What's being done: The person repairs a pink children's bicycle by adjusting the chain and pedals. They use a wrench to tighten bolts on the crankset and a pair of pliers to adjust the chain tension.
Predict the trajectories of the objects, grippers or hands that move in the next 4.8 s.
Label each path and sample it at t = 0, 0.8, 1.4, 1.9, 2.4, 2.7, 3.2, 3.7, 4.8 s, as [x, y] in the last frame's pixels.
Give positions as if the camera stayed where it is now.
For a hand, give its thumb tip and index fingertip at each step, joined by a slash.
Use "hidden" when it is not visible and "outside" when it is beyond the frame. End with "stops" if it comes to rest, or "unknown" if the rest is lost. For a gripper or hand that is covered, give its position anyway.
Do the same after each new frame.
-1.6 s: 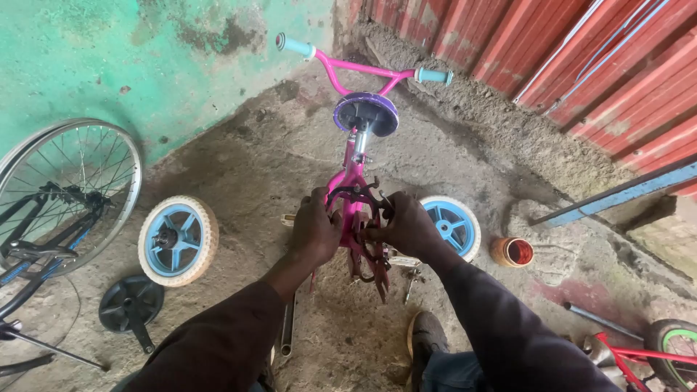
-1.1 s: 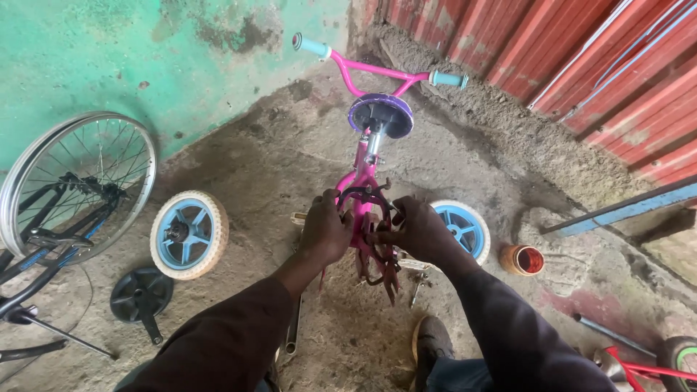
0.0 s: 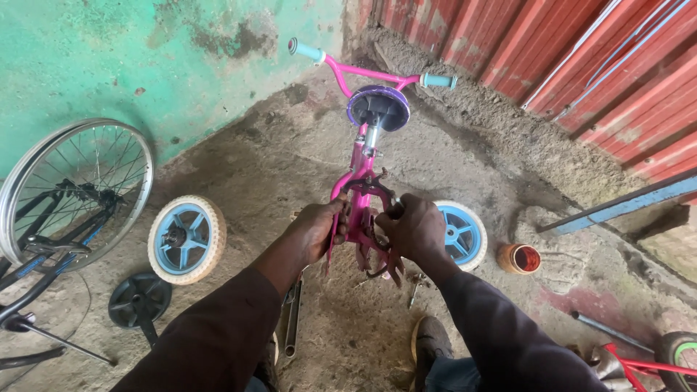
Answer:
small metal wrench: [395, 204] [396, 199] [404, 196] [403, 196] [409, 194] [410, 192] [404, 196] [403, 195] [414, 195]
left hand: [340, 196]/[344, 213] [344, 190]/[342, 211] [365, 222]/[341, 209] [383, 215]/[354, 201] [354, 200]/[354, 227] [354, 194]/[351, 221] [379, 208]/[365, 226] [369, 212]/[361, 225] [358, 213]/[349, 219]
right hand: [384, 219]/[394, 221] [380, 216]/[396, 220] [407, 204]/[411, 201] [386, 208]/[404, 199] [393, 209]/[397, 205] [386, 215]/[394, 208] [372, 209]/[398, 207] [377, 218]/[399, 208] [424, 205]/[424, 193]

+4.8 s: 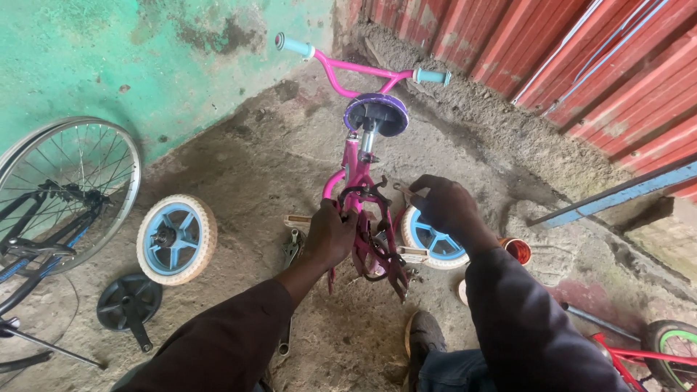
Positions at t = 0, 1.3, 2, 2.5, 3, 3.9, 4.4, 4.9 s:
pink children's bicycle frame: [357, 175] [355, 181] [354, 180] [353, 180] [354, 179] [357, 179] [361, 199] [358, 221]
small metal wrench: [406, 191] [386, 188] [382, 186] [374, 188] [375, 194] [412, 146] [411, 180] hidden
left hand: [350, 210]/[341, 215] [352, 216]/[341, 219] [352, 211]/[340, 215] [352, 209]/[343, 215] [354, 210]/[344, 215] [368, 210]/[351, 218] [345, 211]/[359, 253] [357, 245]/[352, 240]
right hand: [416, 200]/[417, 188] [389, 204]/[391, 206] [387, 205]/[371, 192] [375, 209]/[369, 198] [380, 206]/[373, 192] [411, 153]/[420, 167] [435, 126]/[392, 167] [379, 193]/[369, 217]

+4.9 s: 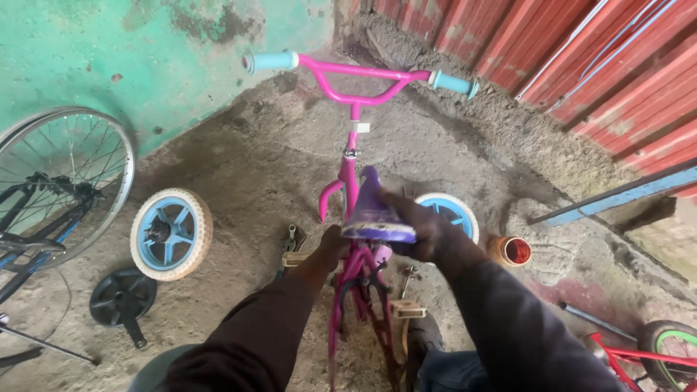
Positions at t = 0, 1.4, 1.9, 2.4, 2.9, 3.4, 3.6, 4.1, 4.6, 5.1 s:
pink children's bicycle frame: [355, 218] [194, 167] [204, 170] [199, 167] [195, 165] [186, 163] [188, 164] [197, 170] [190, 171] [187, 172]
small metal wrench: hidden hidden hidden hidden [356, 185] [355, 179] [361, 161] stops
left hand: [354, 242]/[349, 236] [195, 123]/[197, 146] [215, 114]/[241, 149] [224, 112]/[251, 148] [212, 111]/[243, 147] [204, 112]/[239, 145] [205, 112]/[240, 145] [219, 119]/[250, 153] [202, 118]/[238, 156] [196, 120]/[233, 161]
right hand: [377, 191]/[367, 215] [401, 203]/[392, 191] [352, 185]/[349, 178] [353, 182]/[351, 177] [336, 192]/[337, 184] [334, 191]/[337, 186] [354, 166]/[345, 174] [345, 177]/[350, 186] [352, 171]/[353, 180] [351, 182]/[350, 177]

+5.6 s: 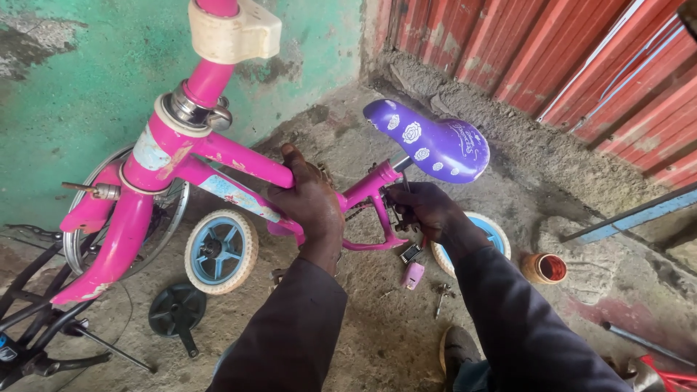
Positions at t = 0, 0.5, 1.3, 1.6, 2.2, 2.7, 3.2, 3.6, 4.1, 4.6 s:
pink children's bicycle frame: [269, 191] [268, 192] [259, 188] [260, 187] [257, 189] [253, 188] [255, 191] [256, 193] [263, 193] [267, 191]
small metal wrench: [406, 183] [405, 183] [399, 186] [411, 185] [410, 207] [407, 208] [407, 207] [403, 212] [408, 191] [390, 198]
left hand: [284, 148]/[308, 177] [285, 150]/[308, 177] [270, 142]/[298, 169] [271, 141]/[296, 172] [257, 141]/[288, 174] [257, 141]/[274, 158] [255, 147]/[270, 163] [262, 152]/[278, 168] [273, 155]/[292, 174] [275, 156]/[287, 169]
right hand: [392, 196]/[389, 196] [390, 193]/[387, 194] [413, 195]/[402, 187] [398, 203]/[394, 197] [405, 233]/[404, 223] [400, 231]/[401, 223] [399, 231]/[400, 223] [402, 228]/[401, 222] [416, 198]/[408, 192] [398, 205]/[386, 192]

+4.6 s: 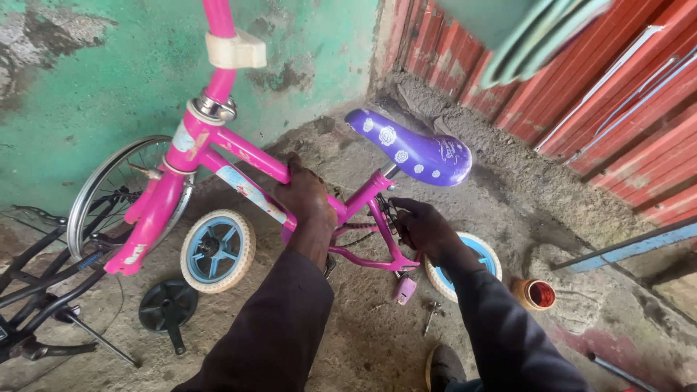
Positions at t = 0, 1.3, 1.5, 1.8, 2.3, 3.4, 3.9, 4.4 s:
pink children's bicycle frame: [280, 191] [283, 201] [283, 201] [283, 202] [281, 200] [282, 202] [281, 201] [291, 204]
small metal wrench: [396, 209] hidden hidden hidden hidden hidden [396, 209] [415, 197]
right hand: [403, 216]/[392, 203] [396, 221]/[386, 221] [394, 223]/[388, 221] [396, 223]/[387, 225] [398, 223]/[391, 226] [377, 240]/[387, 211] [392, 206]/[394, 212] [398, 208]/[401, 216]

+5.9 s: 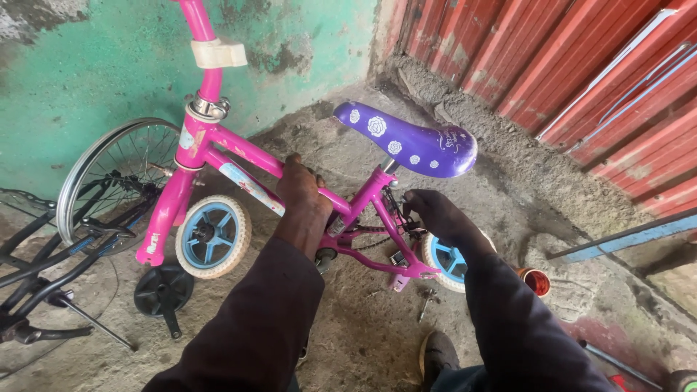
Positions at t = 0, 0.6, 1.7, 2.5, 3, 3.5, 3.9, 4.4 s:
pink children's bicycle frame: [286, 193] [286, 191] [284, 193] [321, 206] [356, 211] [367, 221] [385, 217] [385, 216]
left hand: [292, 155]/[296, 167] [294, 155]/[297, 168] [291, 157]/[296, 171] [305, 157]/[312, 169] [337, 170]/[347, 176] [374, 183]/[350, 175] [357, 195]/[346, 210] [381, 238]/[377, 254]
right hand: [409, 195]/[403, 214] [404, 202]/[401, 216] [404, 199]/[401, 212] [479, 144]/[426, 157] [416, 176]/[408, 192] [397, 173]/[395, 185] [423, 162]/[412, 172] [444, 145]/[399, 166]

